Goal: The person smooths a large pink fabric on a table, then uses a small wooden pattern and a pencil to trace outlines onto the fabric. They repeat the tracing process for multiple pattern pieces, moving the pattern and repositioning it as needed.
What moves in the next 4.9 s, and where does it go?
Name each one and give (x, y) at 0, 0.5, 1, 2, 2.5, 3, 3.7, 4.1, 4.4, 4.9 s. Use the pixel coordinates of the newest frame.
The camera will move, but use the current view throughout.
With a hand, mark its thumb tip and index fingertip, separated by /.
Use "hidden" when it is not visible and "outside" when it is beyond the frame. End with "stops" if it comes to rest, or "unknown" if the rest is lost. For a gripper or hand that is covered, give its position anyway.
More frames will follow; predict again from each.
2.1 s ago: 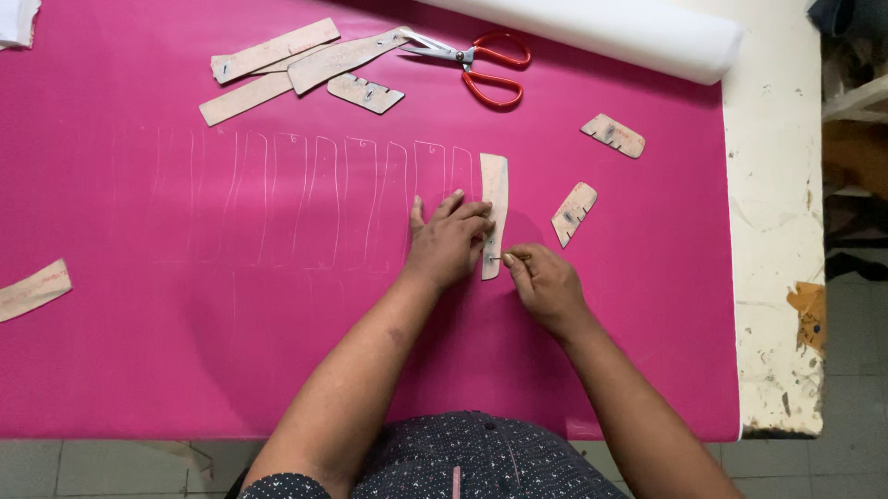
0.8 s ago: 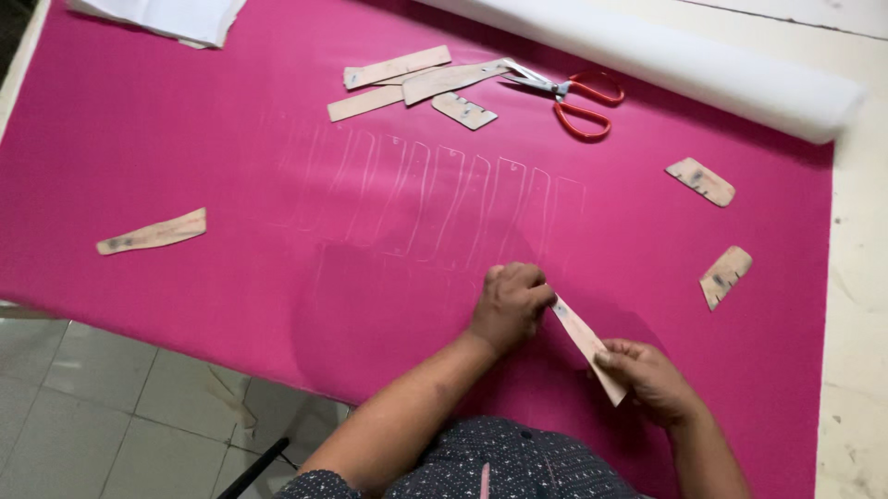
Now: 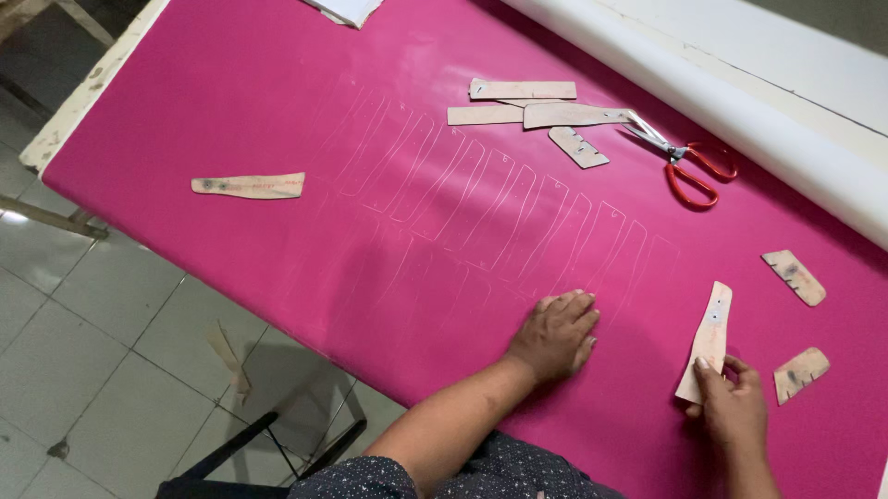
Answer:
long tapered wooden pattern: (708, 342) (708, 343) (709, 341) (707, 344) (696, 334) (673, 315) stops
left hand: (595, 338)/(595, 307) (590, 338)/(593, 311) (488, 227)/(486, 201) (571, 284)/(578, 256) (627, 322)/(640, 295) (636, 348)/(659, 305) (641, 354)/(662, 306) stops
right hand: (698, 362)/(723, 363) (697, 361)/(723, 360) (700, 362)/(725, 364) (699, 363)/(716, 361) (686, 361)/(699, 359) (671, 357)/(683, 337) stops

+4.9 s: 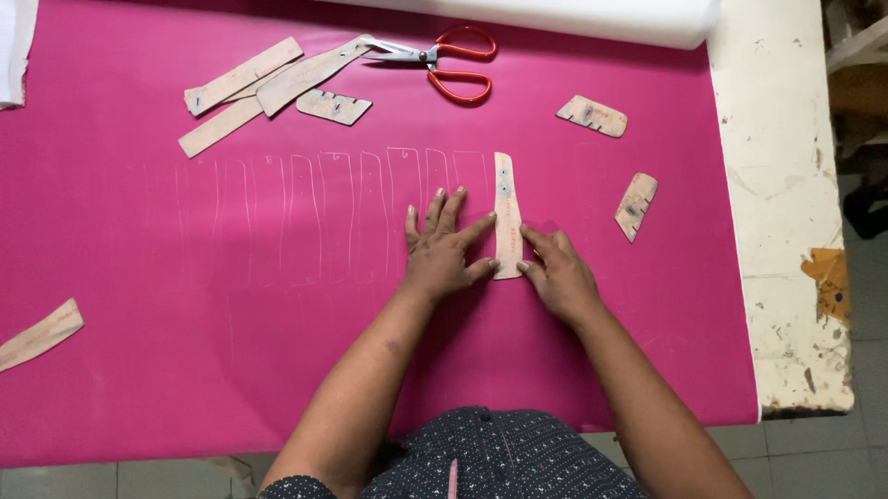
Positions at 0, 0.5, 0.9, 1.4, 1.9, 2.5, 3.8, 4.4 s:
thin marking pencil: hidden (546, 200) (525, 176) (501, 146) (516, 149) (531, 274) (519, 169) (522, 173)
left hand: (497, 269)/(493, 216) (513, 265)/(502, 236) (520, 271)/(506, 235) (519, 262)/(512, 255) (512, 257)/(511, 248) (501, 253)/(505, 217) stops
right hand: (520, 266)/(523, 227) (536, 208)/(536, 208) (491, 217)/(497, 214) (498, 144)/(504, 142) (512, 149)/(519, 150) (537, 279)/(539, 275) (529, 168)/(528, 166) (526, 168)/(527, 168)

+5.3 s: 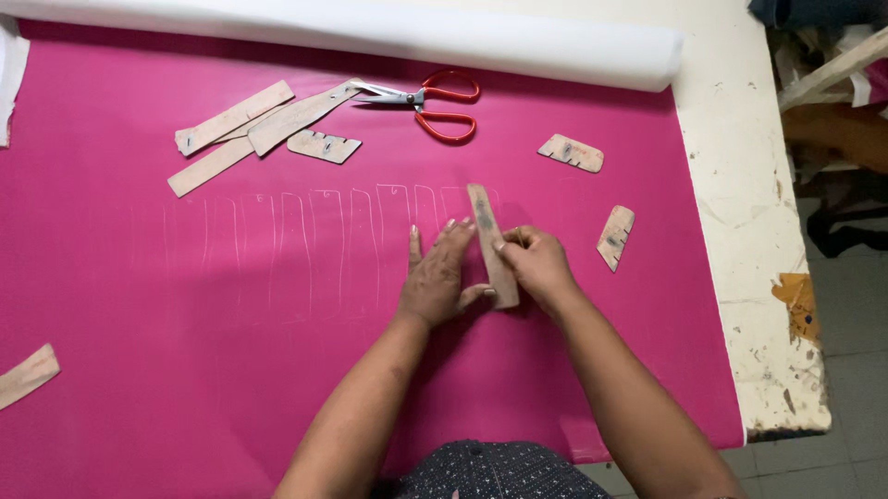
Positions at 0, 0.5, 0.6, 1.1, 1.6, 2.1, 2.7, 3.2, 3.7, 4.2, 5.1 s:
long tapered wooden pattern: (491, 245) (519, 234) (526, 236) (527, 248) stops
left hand: (492, 293)/(474, 226) (516, 287)/(500, 231) (523, 294)/(512, 236) (529, 309)/(512, 251) (527, 302)/(514, 247) (527, 303)/(513, 247) (525, 301)/(513, 246) (526, 301)/(512, 247) (523, 300)/(513, 259) stops
right hand: (502, 242)/(499, 240) (545, 278)/(546, 252) (543, 283)/(542, 259) (543, 291)/(541, 276) (539, 290)/(539, 261) stops

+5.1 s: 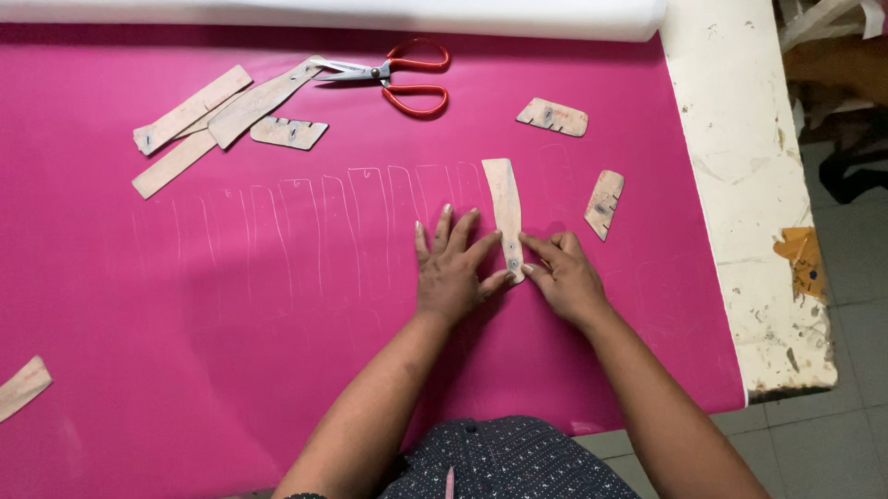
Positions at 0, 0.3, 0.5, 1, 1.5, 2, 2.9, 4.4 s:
thin marking pencil: hidden hidden hidden hidden hidden (540, 236) hidden (549, 277)
left hand: (510, 278)/(495, 235) (509, 277)/(496, 229) (510, 277)/(497, 229) (510, 279)/(511, 254) (514, 283)/(512, 253) (517, 273)/(514, 250) (518, 275)/(514, 259) (507, 261)/(516, 243)
right hand: (523, 269)/(521, 237) (523, 269)/(522, 237) (523, 270)/(521, 237) (525, 271)/(523, 237) (523, 270)/(521, 238) (529, 250)/(529, 230) (492, 187)/(496, 182) (542, 279)/(543, 274)

